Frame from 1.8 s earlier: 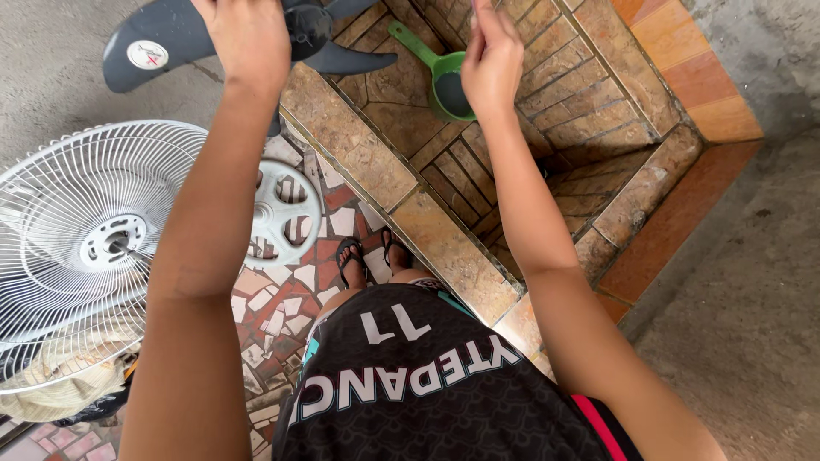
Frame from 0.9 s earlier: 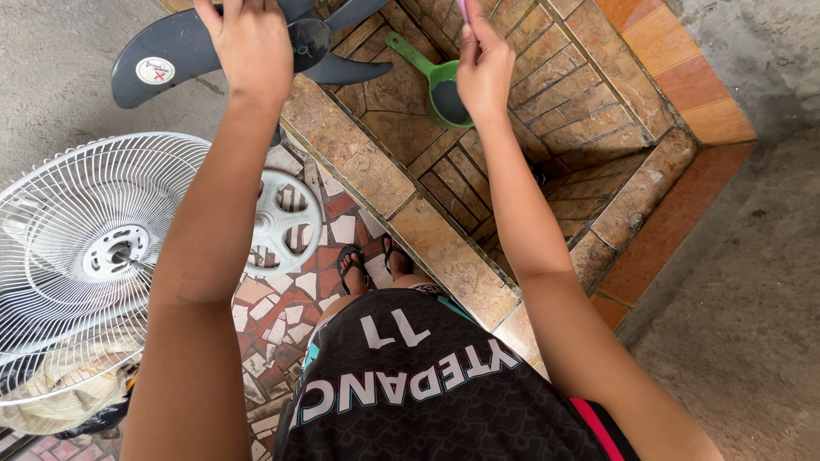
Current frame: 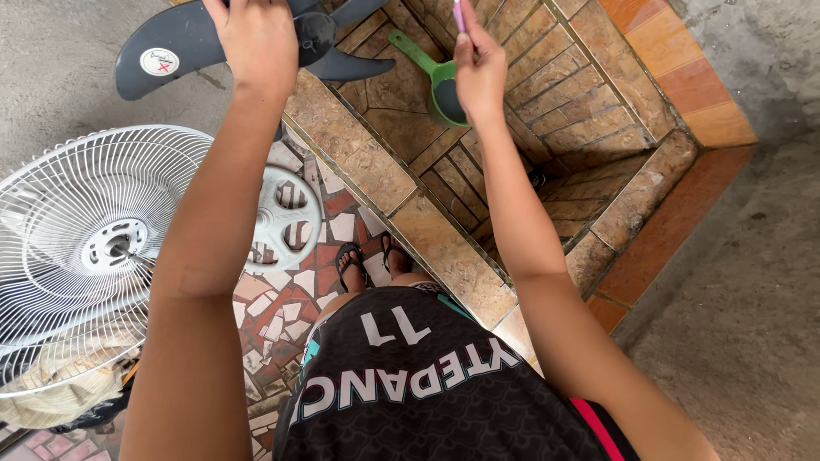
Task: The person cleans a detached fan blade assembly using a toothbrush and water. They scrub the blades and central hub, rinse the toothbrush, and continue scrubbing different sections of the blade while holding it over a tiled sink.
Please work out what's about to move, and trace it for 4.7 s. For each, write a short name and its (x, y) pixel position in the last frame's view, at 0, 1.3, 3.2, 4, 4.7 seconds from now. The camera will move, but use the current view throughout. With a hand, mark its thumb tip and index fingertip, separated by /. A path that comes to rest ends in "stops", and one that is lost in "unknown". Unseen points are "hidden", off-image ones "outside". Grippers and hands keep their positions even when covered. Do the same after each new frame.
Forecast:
dark gray fan blade assembly: (309, 36) (314, 40) hidden (308, 110) (331, 114)
pink and white toothbrush: (459, 15) (410, 16) (445, 117) (447, 41) (391, 120)
right hand: (463, 37)/(465, 2) (438, 47)/(426, 8) (456, 118)/(456, 118) (467, 71)/(464, 55) (420, 146)/(407, 121)

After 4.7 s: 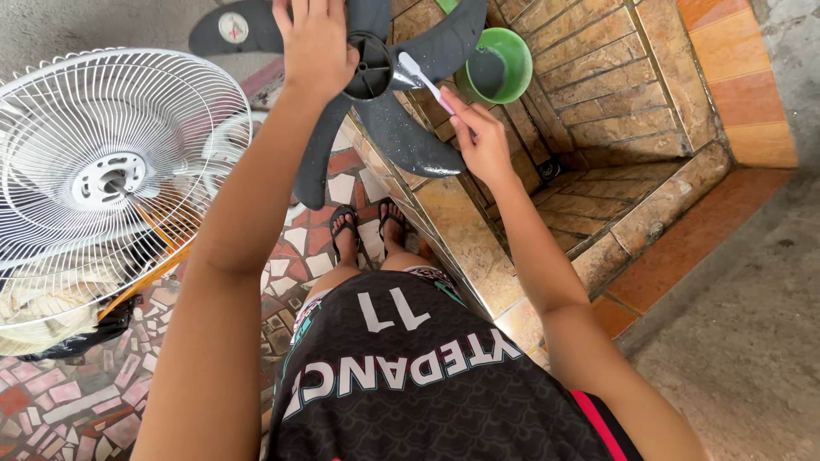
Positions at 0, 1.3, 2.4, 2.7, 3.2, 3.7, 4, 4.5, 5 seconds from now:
pink and white toothbrush: (429, 85) (442, 63) (444, 86) (455, 68) (470, 77) (475, 48) (481, 35) (493, 27) (460, 41)
left hand: (356, 53)/(348, 2) (380, 87)/(380, 29) (381, 93)/(393, 39) (379, 92)/(390, 39) (376, 97)/(390, 42) (376, 94)/(389, 38) (374, 92)/(386, 36) stops
right hand: (455, 118)/(447, 88) (469, 109)/(453, 78) (479, 128)/(464, 98) (482, 116)/(472, 85) (494, 118)/(485, 85) (496, 94)/(489, 63) (508, 79)/(492, 50) (525, 59)/(502, 29) (508, 74)/(483, 46)

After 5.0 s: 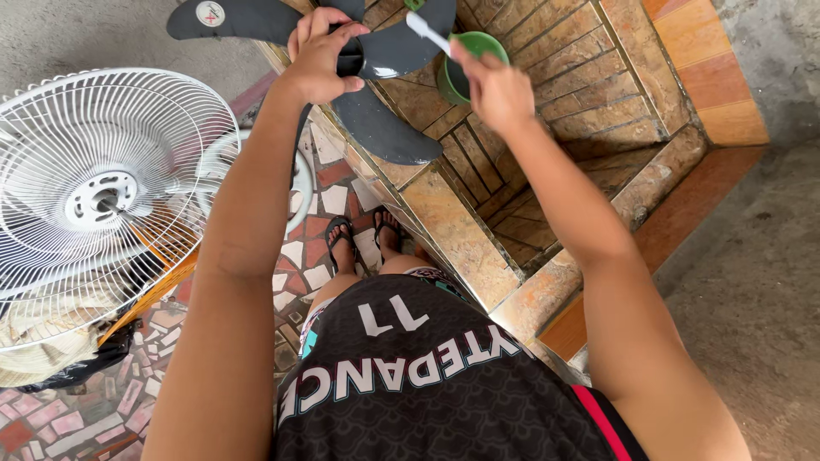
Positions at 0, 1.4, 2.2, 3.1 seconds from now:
pink and white toothbrush: (438, 41) (402, 66) (393, 64) (431, 38)
right hand: (486, 68)/(460, 44) (438, 102)/(416, 75) (431, 99)/(410, 70) (463, 82)/(444, 59)

